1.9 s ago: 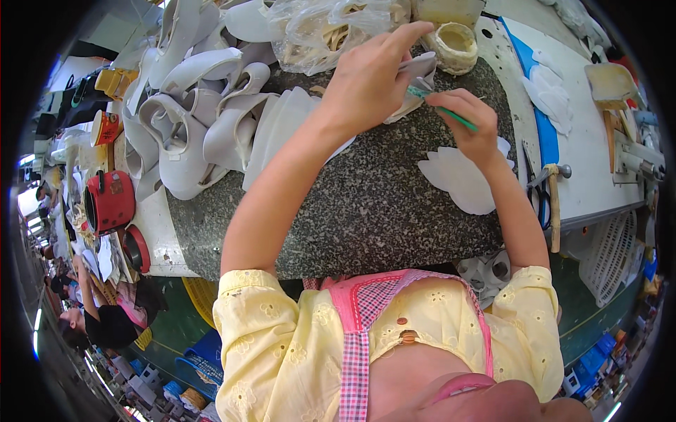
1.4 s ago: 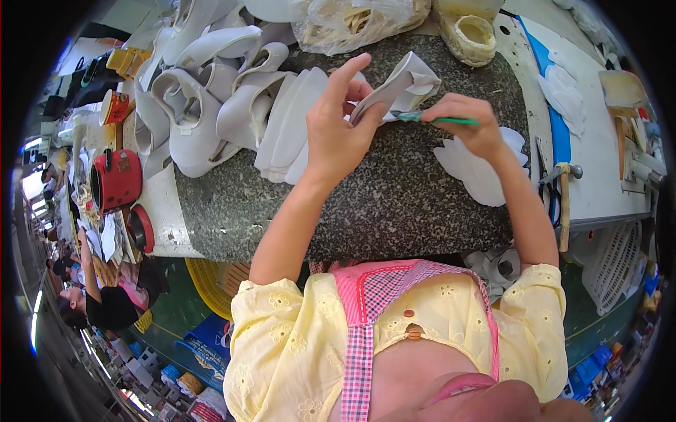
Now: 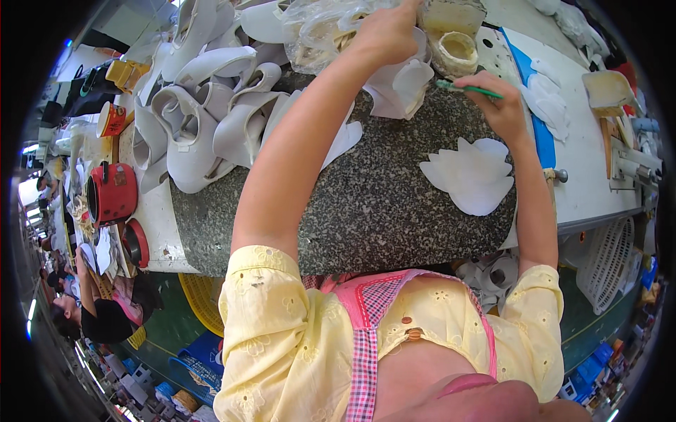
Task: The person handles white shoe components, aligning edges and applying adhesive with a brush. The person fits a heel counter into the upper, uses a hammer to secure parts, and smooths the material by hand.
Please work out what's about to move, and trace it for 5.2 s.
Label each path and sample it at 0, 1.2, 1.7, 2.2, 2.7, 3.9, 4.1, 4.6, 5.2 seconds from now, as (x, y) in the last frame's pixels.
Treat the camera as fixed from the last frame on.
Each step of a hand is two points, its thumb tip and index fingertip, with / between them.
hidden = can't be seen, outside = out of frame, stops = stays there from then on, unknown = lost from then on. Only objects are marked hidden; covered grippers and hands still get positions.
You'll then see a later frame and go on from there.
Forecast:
green glue brush: (470, 90) (475, 54) (472, 59) stops
white shoe upper: (401, 82) (393, 59) (385, 156) (407, 167) (391, 150) (597, 140) (598, 140) (584, 163) (584, 163)
left hand: (401, 31)/outside (387, 56)/outside (350, 120)/(330, 47) (396, 213)/(391, 199) (394, 208)/(398, 193) (379, 183)/(383, 161) unknown
right hand: (462, 95)/(454, 85) (476, 55)/(473, 41) (476, 136)/(431, 122) (437, 200)/(421, 172) (432, 204)/(421, 172) (617, 167)/(613, 157) (598, 165)/(590, 157) (541, 119)/(564, 111) (588, 129)/(579, 116)

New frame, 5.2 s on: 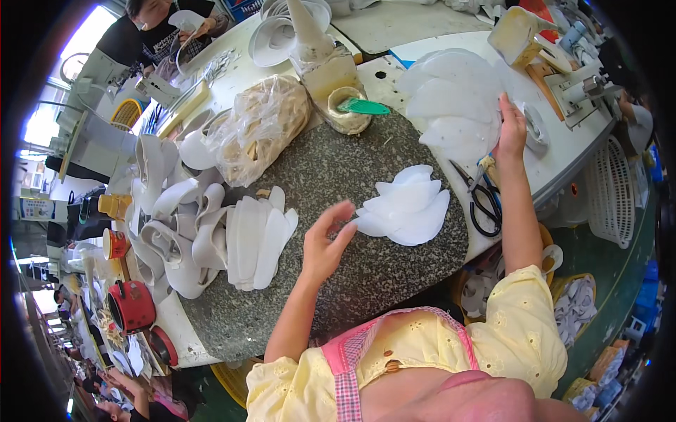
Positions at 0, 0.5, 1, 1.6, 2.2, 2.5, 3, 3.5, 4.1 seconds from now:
green glue brush: (364, 107) (364, 107) (364, 107) (364, 107) (371, 118) (401, 87) (306, 206) (282, 204) (325, 162)
stack of flat white heel counters: (454, 102) (336, 197) (270, 245) stops
white heel counter piece: hidden hidden (451, 101) (323, 245) (254, 228) (259, 249) (257, 249) (266, 242) (282, 257)
left hand: (352, 226)/(347, 201) (309, 210)/(303, 188) (239, 215)/(220, 202) (327, 255)/(323, 237) (262, 249)/(253, 231) (269, 249)/(260, 232) (258, 266)/(250, 260) (270, 281)/(269, 266) (259, 258)/(261, 258)
right hand: (502, 96)/(489, 90) (425, 118)/(424, 104) (469, 104)/(467, 97) (325, 226)/(329, 222) (387, 123)/(375, 117) (415, 75)/(411, 71) (312, 195)/(304, 186) (279, 198)/(273, 194) (331, 147)/(325, 141)

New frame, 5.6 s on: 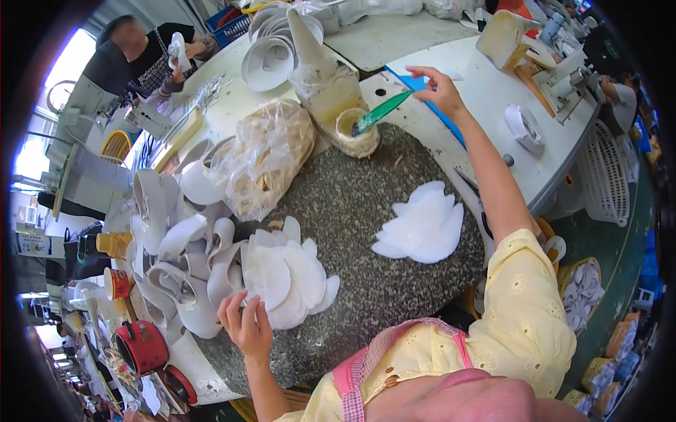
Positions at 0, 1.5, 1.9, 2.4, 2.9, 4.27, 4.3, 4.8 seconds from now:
green glue brush: (382, 110) (384, 106) (387, 107) (378, 110) (319, 257) (300, 244) (294, 237) (375, 120)
white heel counter piece: (270, 276) (275, 284) (271, 279) (261, 292) (291, 261) (298, 271) (297, 270) (269, 273)
left hand: (256, 304)/(254, 298) (263, 307)/(262, 303) (245, 306)/(238, 297) (230, 306)/(227, 299) (269, 257)/(266, 251) (302, 312)/(297, 307) (301, 312)/(296, 307) (254, 315)/(255, 316)
right hand: (414, 99)/(403, 75) (389, 96)/(394, 90) (390, 100)/(390, 91) (383, 103)/(376, 99) (323, 244)/(315, 239) (302, 251)/(294, 247) (292, 231)/(284, 226) (382, 103)/(376, 97)

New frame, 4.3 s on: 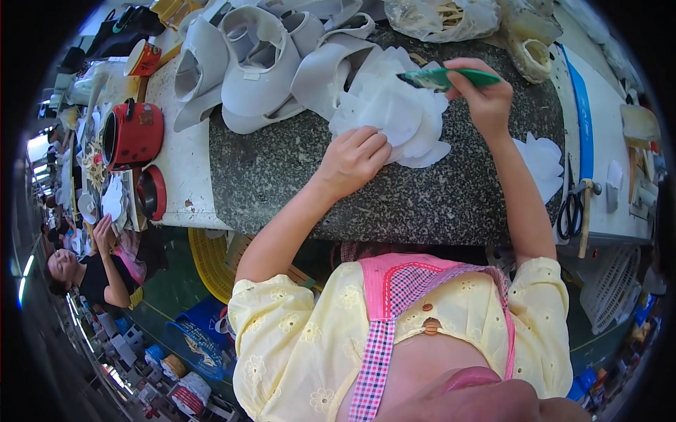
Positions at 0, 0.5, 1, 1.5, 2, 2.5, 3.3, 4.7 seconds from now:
green glue brush: (449, 79) (568, 71) (561, 67) stops
white heel counter piece: (397, 116) (384, 94) (376, 107) stops
clear plastic bag of beige strips: (441, 18) (441, 18) (441, 18) (460, 27) (470, 32) (476, 41) stops
white shoe upper: (200, 61) (200, 61) (200, 61) (200, 61) (200, 61) (204, 53) (122, 147) (455, 149)
left hand: (380, 158)/(383, 148) (341, 124)/(348, 123) (315, 85)/(303, 60) outside outside (206, 24)/(182, 23) (164, 186)/(101, 183) (500, 165)/(516, 152)
right hand: (449, 74)/(445, 64) (578, 69)/(575, 61) (570, 74)/(583, 67) (519, 65)/(510, 61) (494, 72)/(488, 52) (430, 54)/(433, 54) (263, 123)/(250, 82) (536, 133)/(540, 125)

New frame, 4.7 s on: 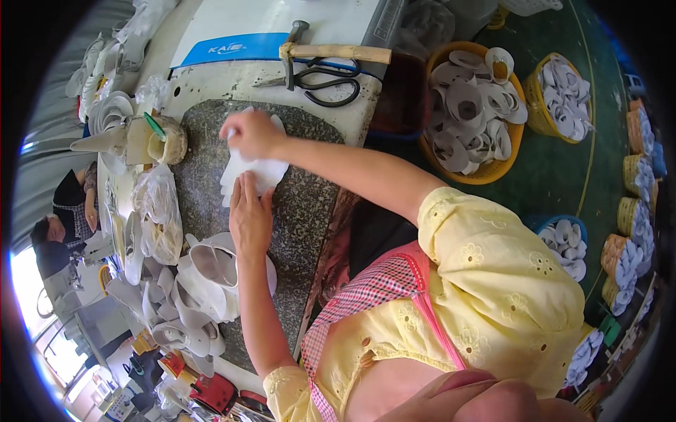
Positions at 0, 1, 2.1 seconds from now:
white heel counter piece: (245, 148) (261, 270) (271, 263)
left hand: (259, 192)/(245, 175) (255, 284)/(247, 283) (261, 275)/(245, 283)
right hand: (231, 139)/(223, 134) (251, 243)/(258, 235) (272, 239)/(273, 227)

